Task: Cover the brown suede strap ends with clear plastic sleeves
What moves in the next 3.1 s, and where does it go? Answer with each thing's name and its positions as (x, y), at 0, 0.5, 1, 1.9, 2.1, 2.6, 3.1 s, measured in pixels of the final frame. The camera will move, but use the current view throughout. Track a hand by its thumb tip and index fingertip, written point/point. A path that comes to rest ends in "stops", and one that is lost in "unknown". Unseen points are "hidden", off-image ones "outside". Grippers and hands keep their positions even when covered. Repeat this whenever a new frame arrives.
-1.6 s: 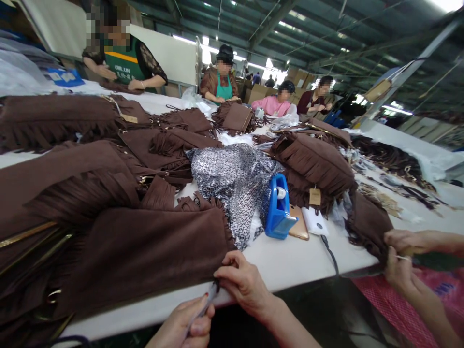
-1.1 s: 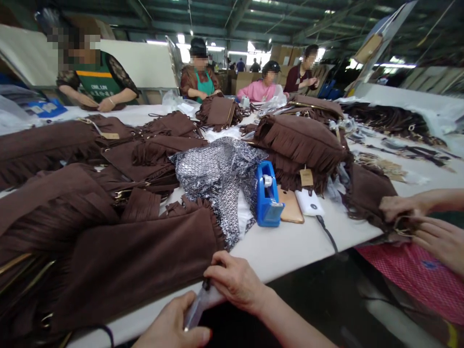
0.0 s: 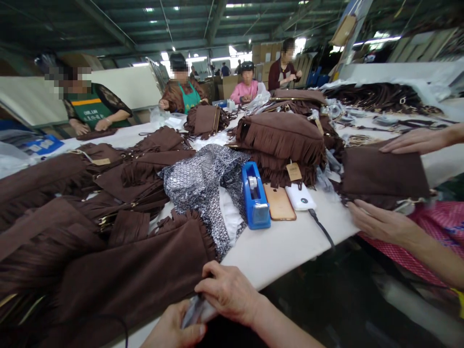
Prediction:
brown suede fringed clutch with wrist strap: (138, 276) (133, 280) (127, 287) (127, 294) (127, 295) (126, 297) (124, 297)
small clear plastic sleeve: (193, 311) (200, 313) (200, 318) (209, 315) (208, 318) (212, 327) (204, 329)
left hand: (211, 322)/(202, 322) (207, 288)/(207, 309) (207, 286)/(207, 286) (204, 292)/(207, 297) (203, 292)/(204, 309) (198, 307)/(208, 313) (201, 311)/(210, 309)
right hand: (201, 294)/(195, 291) (213, 285)/(198, 278) (217, 288)/(209, 288) (203, 292)/(212, 297) (205, 292)/(211, 298) (207, 298)/(209, 303) (203, 293)/(206, 308)

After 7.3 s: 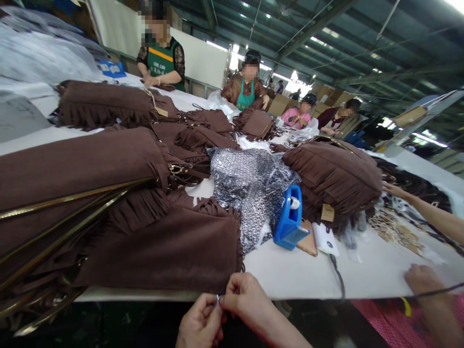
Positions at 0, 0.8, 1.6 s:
small clear plastic sleeve: (217, 304) (210, 315) (211, 326)
left hand: (226, 298)/(224, 307) (220, 306)/(218, 302) (224, 303)/(220, 306)

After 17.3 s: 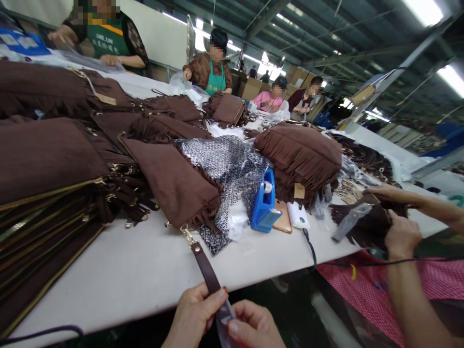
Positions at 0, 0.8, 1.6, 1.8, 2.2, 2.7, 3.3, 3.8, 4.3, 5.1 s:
long clear plastic sleeve: (226, 324) (217, 318) (210, 307) (212, 298) (203, 291) (207, 290) (204, 288) (203, 285) (201, 280) (200, 276)
left hand: (227, 284)/(224, 299) (212, 268)/(215, 288) (199, 239)/(193, 250) (201, 239)/(194, 249) (197, 242)/(193, 251) (197, 241)/(192, 252) (195, 235)/(192, 248) (196, 229)/(194, 234) (194, 228)/(194, 235) (190, 221)/(188, 232)

